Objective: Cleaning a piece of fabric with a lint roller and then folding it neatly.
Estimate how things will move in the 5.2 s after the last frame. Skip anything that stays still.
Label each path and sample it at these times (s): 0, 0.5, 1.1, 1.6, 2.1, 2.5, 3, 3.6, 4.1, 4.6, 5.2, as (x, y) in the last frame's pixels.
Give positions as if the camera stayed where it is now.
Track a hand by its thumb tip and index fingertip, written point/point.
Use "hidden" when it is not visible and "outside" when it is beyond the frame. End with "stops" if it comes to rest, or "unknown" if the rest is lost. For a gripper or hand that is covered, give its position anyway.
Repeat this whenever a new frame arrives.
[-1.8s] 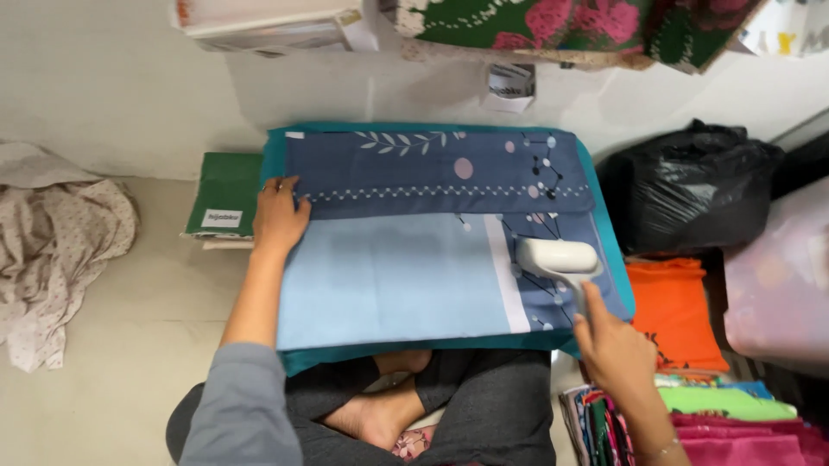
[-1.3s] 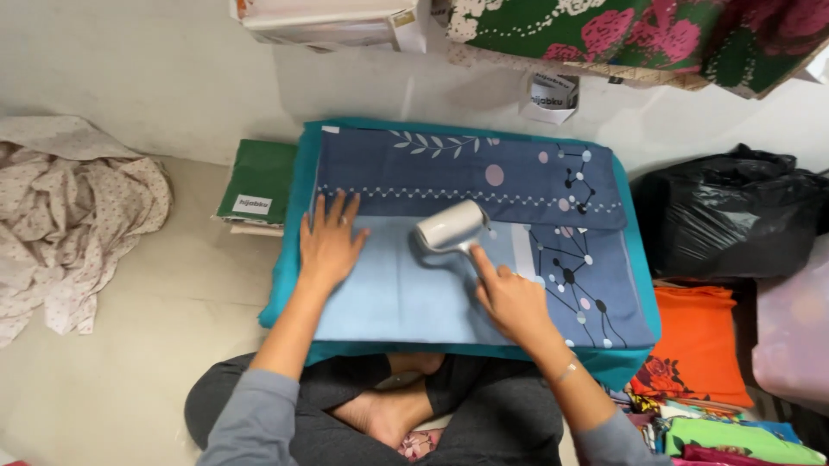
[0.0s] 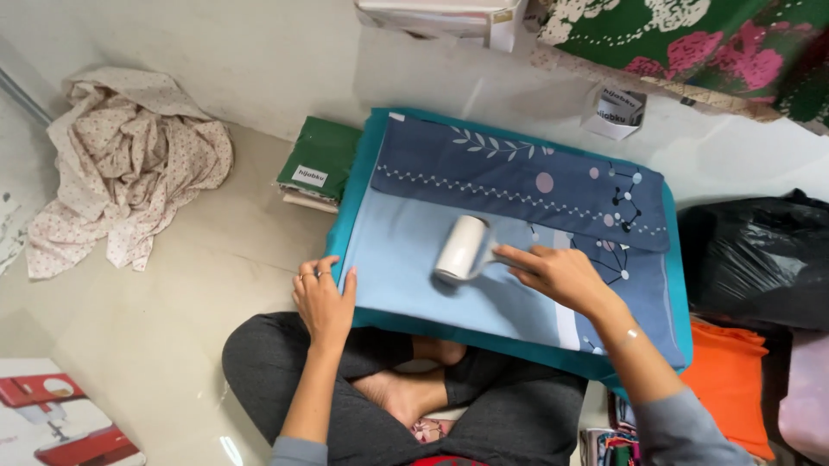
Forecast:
white lint roller: (473, 252) (416, 242) (374, 263) (490, 310) (379, 271) (441, 306) (452, 244) (500, 246) (555, 280) (585, 326) (638, 309)
left hand: (357, 273)/(339, 261) (347, 291)/(339, 288) (337, 295)/(333, 284) (338, 297)/(331, 287) (332, 297)/(327, 284) (402, 250)/(395, 224) (399, 254)/(394, 227) (409, 262)/(392, 227) (407, 264)/(390, 227) (407, 263)/(390, 227) (416, 239)/(404, 213)
right hand: (513, 269)/(497, 249) (460, 258)/(438, 238) (421, 271)/(397, 254) (536, 328)/(513, 308) (420, 290)/(398, 269) (481, 344)/(469, 307) (465, 287)/(466, 256) (505, 288)/(513, 260) (558, 321)/(566, 296) (589, 368)/(600, 343) (650, 351)/(666, 330)

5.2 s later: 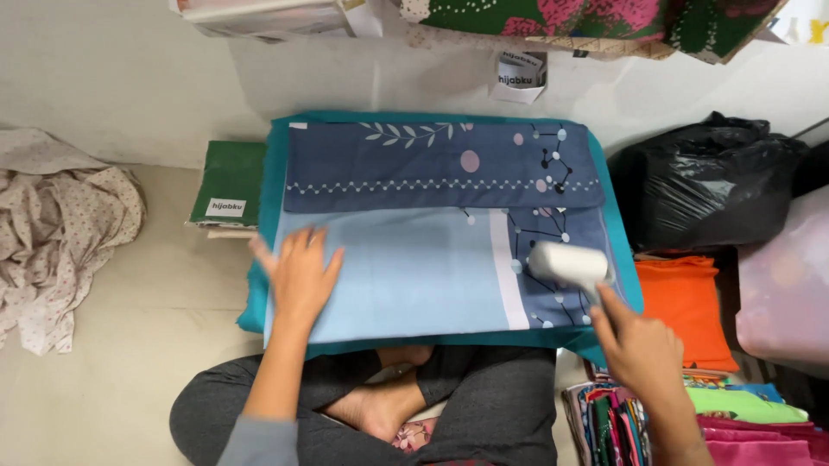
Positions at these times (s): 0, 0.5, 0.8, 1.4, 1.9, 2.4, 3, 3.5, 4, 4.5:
white lint roller: (574, 272) (505, 136) (516, 172) (558, 148) (558, 122) (579, 175) (506, 146) (508, 191) (492, 161) outside
left hand: (342, 253)/(323, 228) (369, 202)/(359, 179) (369, 202)/(358, 178) (368, 202)/(357, 178) (367, 201)/(356, 177) (369, 200)/(358, 177) (367, 200)/(356, 177) (367, 203)/(356, 179) (365, 203)/(354, 179) (380, 213)/(353, 180)
right hand: (591, 312)/(604, 286) (508, 174)/(514, 155) (519, 213)/(528, 192) (556, 187)/(565, 169) (557, 159)/(564, 141) (575, 214)/(583, 194) (512, 178)/(517, 162) (509, 232)/(516, 207) (494, 201)/(504, 181) (823, 129)/outside

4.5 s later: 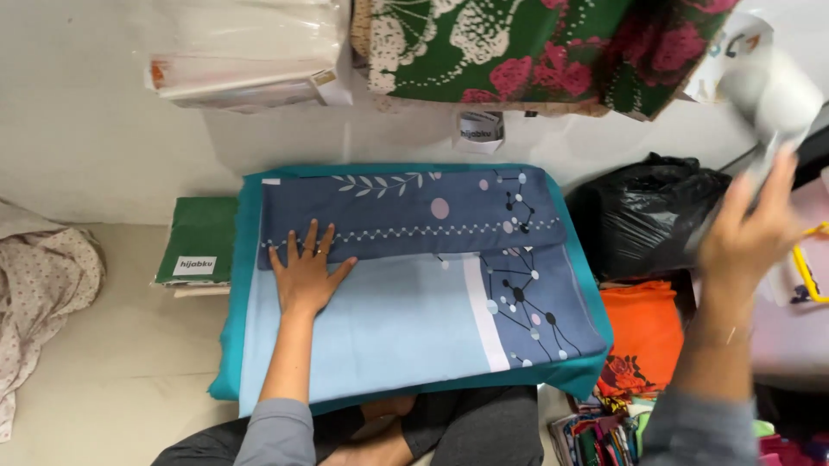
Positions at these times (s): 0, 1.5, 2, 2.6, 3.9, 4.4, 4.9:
white lint roller: (775, 114) (654, 167) stops
left hand: (357, 262)/(329, 230) (256, 226)/(269, 215) (253, 266)/(272, 257) (276, 265)/(281, 232) (304, 283)/(318, 262) (281, 324)/(289, 283) (257, 401)/(267, 382)
right hand: (739, 179)/(770, 147) (529, 210)/(516, 201) (569, 240)/(556, 227) (558, 233)/(544, 213) (549, 255)/(542, 240) (568, 279)/(560, 250) (593, 369)/(576, 342)

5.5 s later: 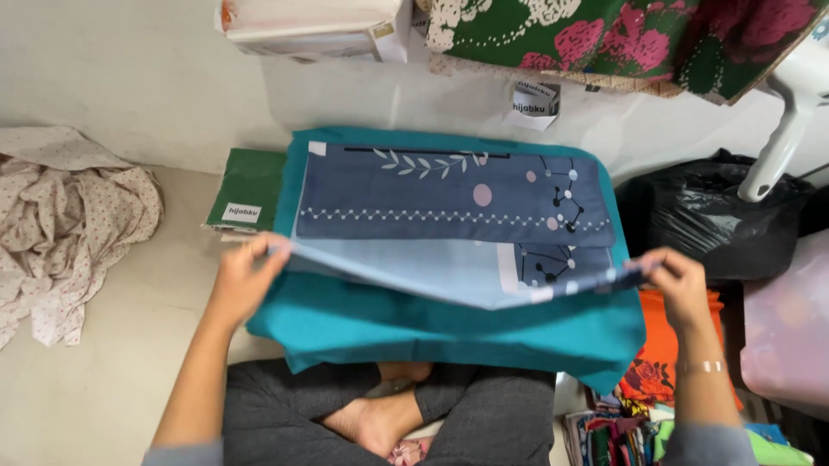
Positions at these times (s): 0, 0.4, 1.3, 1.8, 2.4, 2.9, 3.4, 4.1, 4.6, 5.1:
blue patterned fabric: (456, 233) (455, 205) (459, 208) (455, 255) (457, 254) (454, 288) (453, 285) (482, 286) stops
left hand: (284, 256)/(287, 246) (308, 154)/(303, 159) (314, 212)/(299, 212) (325, 251)/(312, 228) (330, 250)/(330, 240) (314, 383)/(320, 371) (331, 305)/(339, 286) (202, 194)/(214, 179) unknown
right hand: (646, 269)/(642, 266) (602, 168)/(607, 171) (601, 216)/(612, 223) (595, 252)/(605, 234) (613, 264)/(610, 249) (614, 379)/(608, 373) (552, 306)/(544, 284) unknown

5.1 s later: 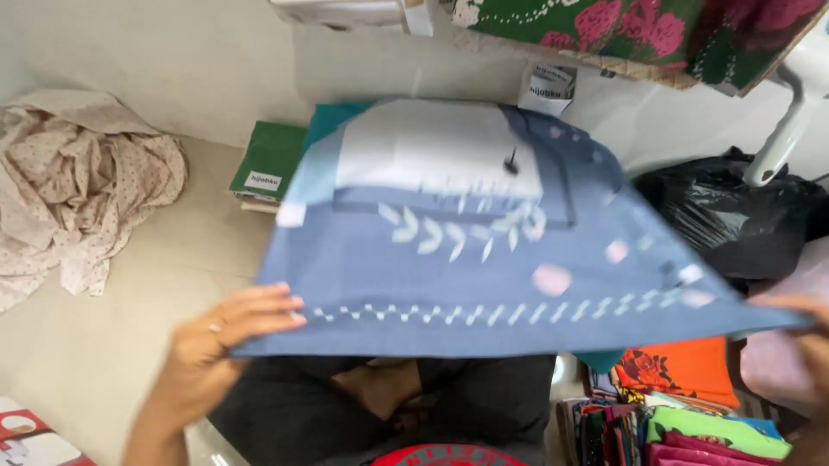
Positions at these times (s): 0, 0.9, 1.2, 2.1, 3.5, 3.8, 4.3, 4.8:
white lint roller: (795, 119) (795, 119) (795, 119) (795, 119) (795, 119) (795, 119) (537, 178) (337, 223)
blue patterned fabric: (486, 246) (451, 224) (451, 221) (442, 230) (451, 206) (450, 194) stops
left hand: (262, 349)/(297, 325) (305, 245)/(297, 247) (305, 250)/(287, 248) (324, 125)/(312, 116) (309, 196)/(298, 185) (300, 222)/(287, 204) (299, 253)/(273, 234) (305, 263)/(294, 251)
right hand: (760, 341)/(740, 314) (600, 236)/(605, 238) (606, 252)/(623, 249) (566, 132)/(586, 123) (594, 201)/(603, 207) (737, 193)/(729, 187) (785, 145)/(754, 178) (379, 268)/(368, 234)

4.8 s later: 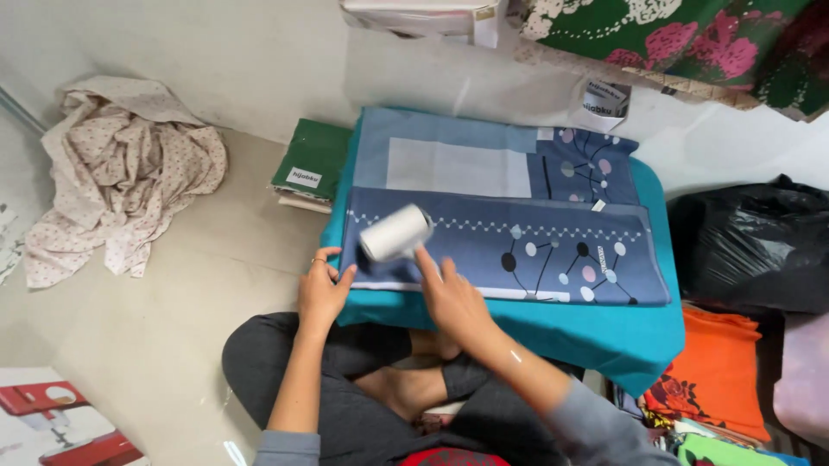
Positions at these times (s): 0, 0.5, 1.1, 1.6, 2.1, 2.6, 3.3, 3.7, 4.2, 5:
white lint roller: (402, 241) (396, 226) (443, 221) (462, 210) (518, 232) (572, 272) (623, 219) (620, 178) (426, 168) (389, 129)
left hand: (349, 271)/(339, 257) (367, 226)/(365, 222) (396, 233)/(391, 209) (410, 241)/(390, 208) (406, 241)/(387, 209) stops
right hand: (426, 284)/(418, 249) (418, 273)/(416, 238) (450, 270)/(455, 233) (466, 257)/(473, 225) (516, 277)/(526, 248) (568, 315)/(583, 285) (623, 257)/(632, 233) (623, 205)/(629, 191) (439, 206)/(437, 176) (405, 159)/(403, 139)

